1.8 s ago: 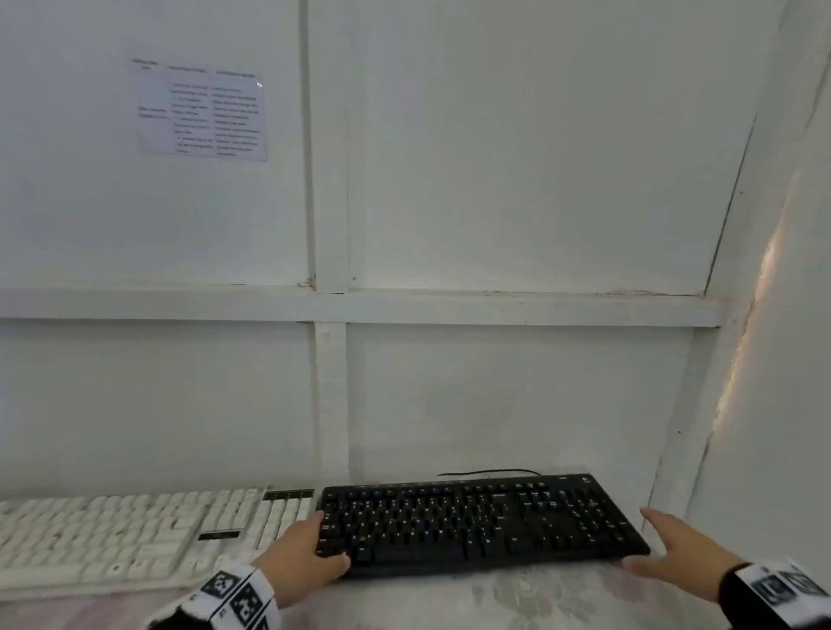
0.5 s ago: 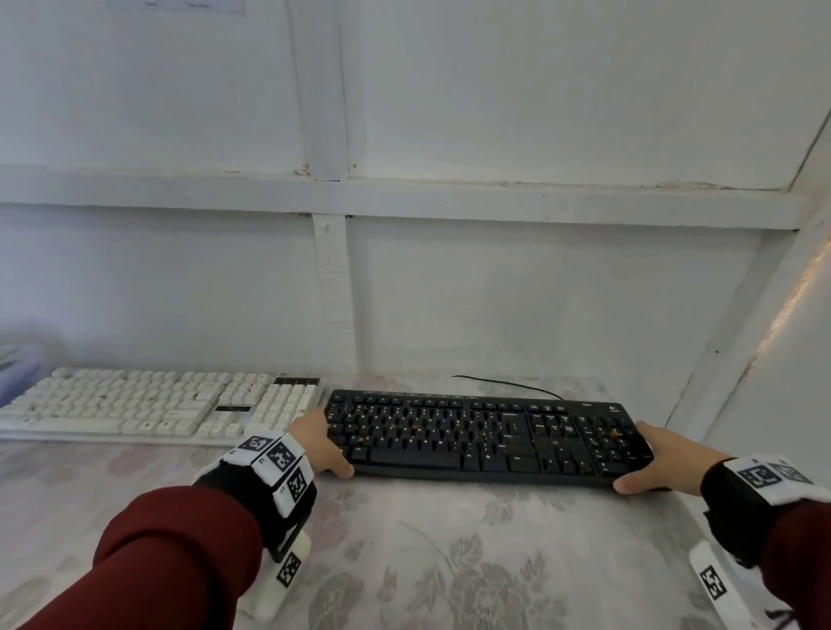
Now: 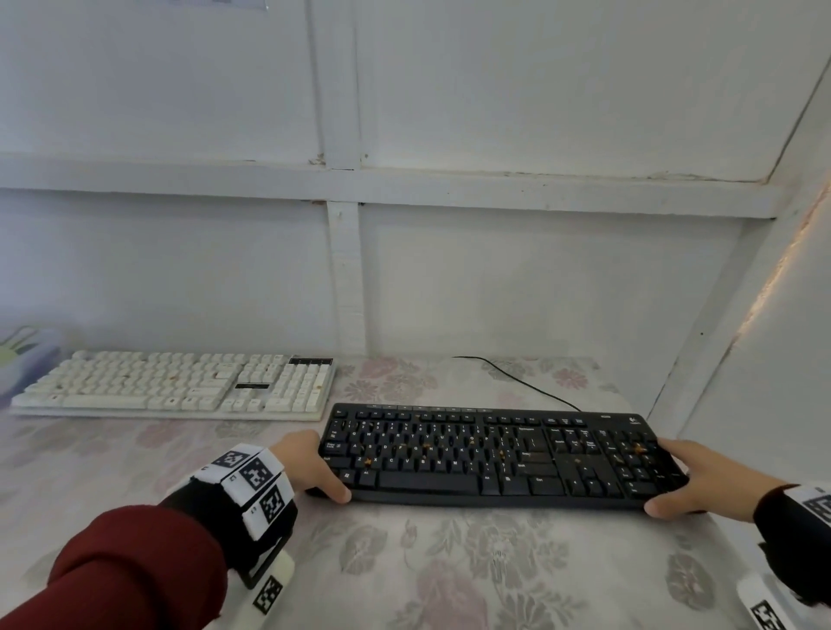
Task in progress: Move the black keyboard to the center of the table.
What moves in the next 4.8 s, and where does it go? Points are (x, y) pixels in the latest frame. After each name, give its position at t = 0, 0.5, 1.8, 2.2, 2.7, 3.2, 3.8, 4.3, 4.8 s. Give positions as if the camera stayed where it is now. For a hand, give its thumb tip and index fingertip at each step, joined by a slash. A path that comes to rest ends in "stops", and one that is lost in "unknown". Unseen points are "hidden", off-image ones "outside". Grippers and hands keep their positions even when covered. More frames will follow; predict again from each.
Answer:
black keyboard: (496, 455) (452, 487) (256, 501) (250, 497) stops
green brush with yellow bristles: (5, 355) (5, 355) (5, 355) (5, 355) (5, 355) (1, 371) outside outside outside
clear plastic container: (26, 364) (26, 364) (26, 364) (26, 364) (26, 364) (32, 387) outside outside outside
left hand: (346, 497)/(326, 459) (278, 542)/(271, 466) (19, 549)/(44, 495) outside outside outside outside outside outside
right hand: (643, 522)/(639, 451) (602, 592)/(610, 479) (337, 553)/(423, 496) (195, 499)/(261, 436) outside outside/(9, 368) outside outside outside

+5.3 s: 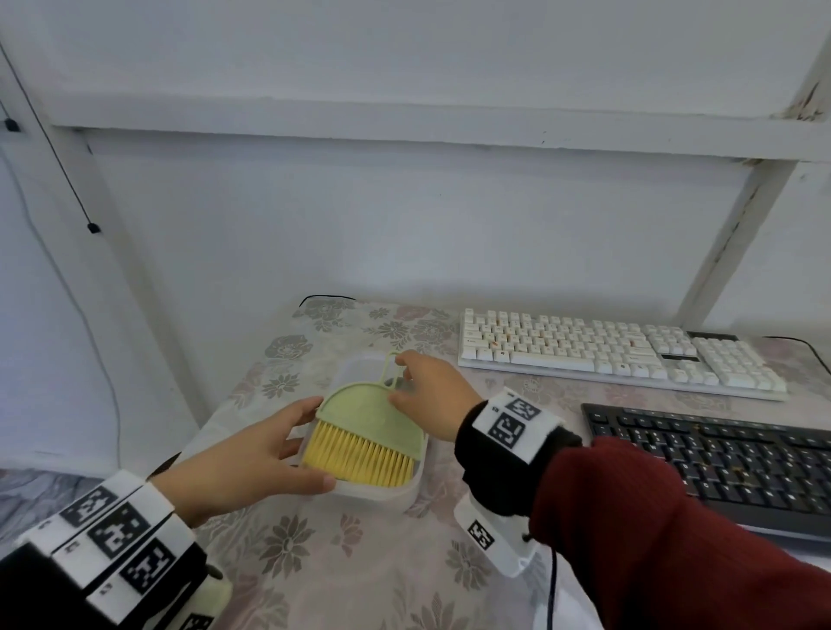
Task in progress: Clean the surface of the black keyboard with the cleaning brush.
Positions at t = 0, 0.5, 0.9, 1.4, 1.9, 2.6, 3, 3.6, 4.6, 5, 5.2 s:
black keyboard: (740, 465) (740, 465) (740, 465) (740, 465) (767, 482) (756, 479) (750, 460) (769, 467) (770, 468) (784, 470) (772, 469)
green brush with yellow bristles: (369, 431) (368, 430) (401, 370) outside outside outside outside outside outside outside outside
clear plastic container: (367, 444) (368, 445) (635, 417) stops
left hand: (335, 494)/(337, 394) (342, 490)/(341, 390) (386, 435)/(370, 322) (786, 498)/(637, 368) (724, 564)/(647, 458) (695, 558)/(595, 450) (681, 525)/(607, 399) (697, 533)/(648, 388) (673, 525)/(661, 386) (706, 534)/(676, 385) (671, 525)/(669, 388)
right hand: (388, 390)/(393, 360) (377, 385)/(393, 350) (421, 323)/(429, 305) outside outside outside outside outside outside outside outside

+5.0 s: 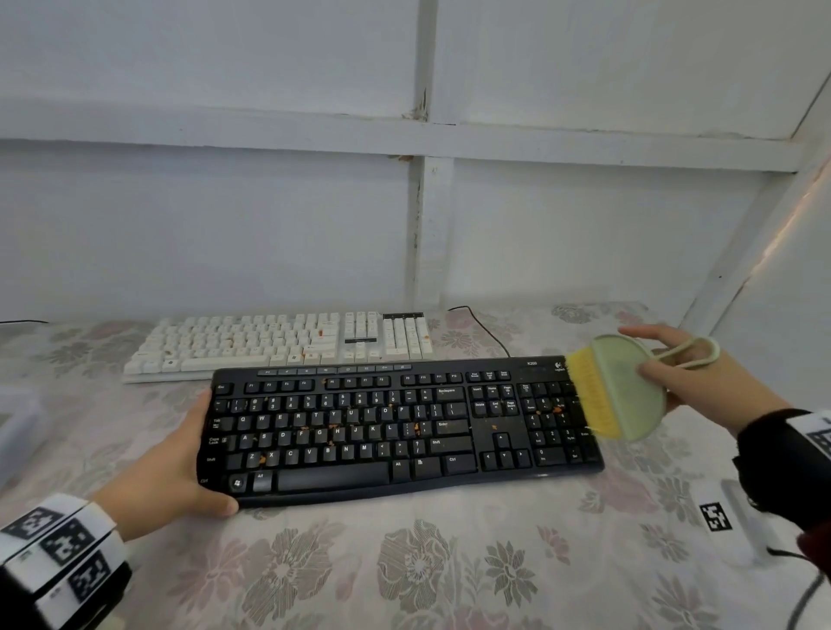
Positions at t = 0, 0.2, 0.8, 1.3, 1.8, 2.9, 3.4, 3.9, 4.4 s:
green brush with yellow bristles: (619, 387) (625, 427) (605, 372) (608, 431) (603, 398) (603, 419) (599, 444) (573, 412) (574, 392)
right hand: (640, 368)/(613, 338) (643, 413)/(617, 384) (625, 350)/(598, 319) (617, 410)/(590, 384) (612, 371)/(588, 343) (611, 388)/(584, 364) (602, 418)/(574, 392) (581, 381)/(558, 357) (589, 365)/(565, 335)

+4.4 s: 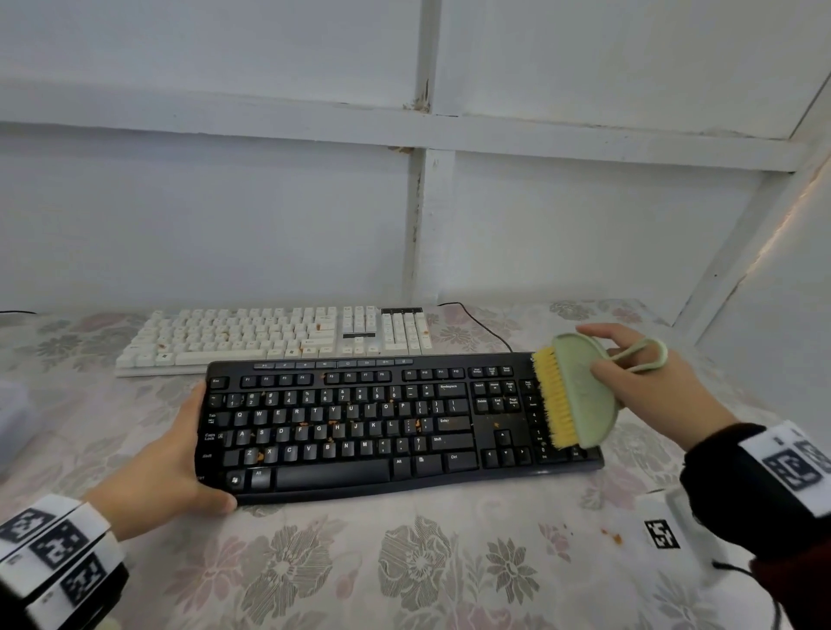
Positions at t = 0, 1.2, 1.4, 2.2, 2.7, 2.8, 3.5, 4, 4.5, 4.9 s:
green brush with yellow bristles: (578, 390) (567, 379) (554, 396) (544, 414) (543, 396) (541, 423) (530, 406) (531, 372) (532, 395) (512, 438)
right hand: (593, 363)/(569, 332) (584, 349)/(560, 319) (563, 369)/(541, 341) (553, 389)/(530, 364) (557, 371)/(534, 342) (551, 402)/(526, 377) (541, 383)/(520, 354) (549, 351)/(527, 318) (548, 361)/(529, 334) (521, 415)/(497, 390)

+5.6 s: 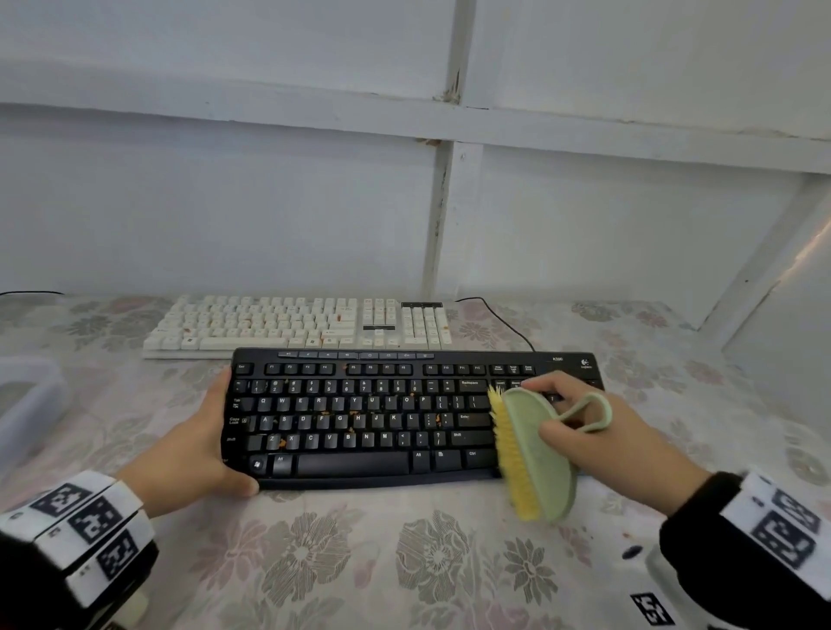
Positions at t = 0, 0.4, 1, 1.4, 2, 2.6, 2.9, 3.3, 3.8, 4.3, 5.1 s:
green brush with yellow bristles: (534, 452) (518, 370) (521, 372) (526, 451) (497, 428) (495, 418) (502, 440) (479, 409) (489, 371) (481, 434) (475, 372)
right hand: (537, 421)/(511, 400) (532, 345)/(514, 314) (539, 350)/(519, 315) (534, 420)/(508, 398) (504, 402)/(484, 379) (506, 397)/(488, 365) (512, 404)/(490, 379) (490, 388)/(471, 354) (504, 356)/(490, 315) (495, 409)/(466, 371) (494, 358)/(476, 315)

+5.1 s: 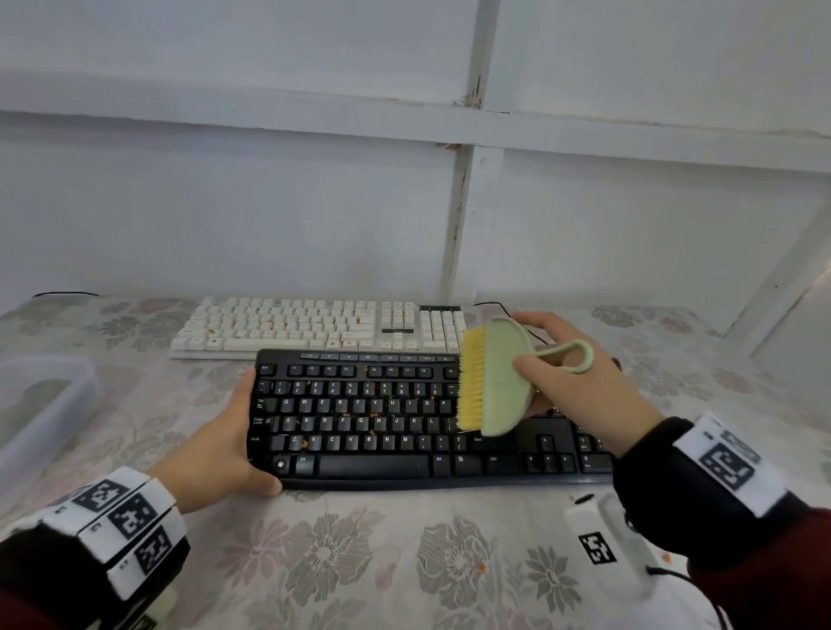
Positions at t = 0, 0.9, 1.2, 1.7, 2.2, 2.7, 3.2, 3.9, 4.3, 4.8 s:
green brush with yellow bristles: (497, 377) (472, 443) (474, 381) (462, 402) (449, 446) (446, 439) (429, 405) (423, 434) (416, 395) (415, 382)
right hand: (517, 362)/(499, 319) (488, 418)/(459, 383) (492, 363)/(469, 322) (481, 375)/(454, 338) (463, 419)/(433, 383) (463, 422)/(436, 380) (443, 385)/(425, 345) (437, 417)/(414, 379) (429, 379)/(415, 338) (433, 369)/(419, 327)

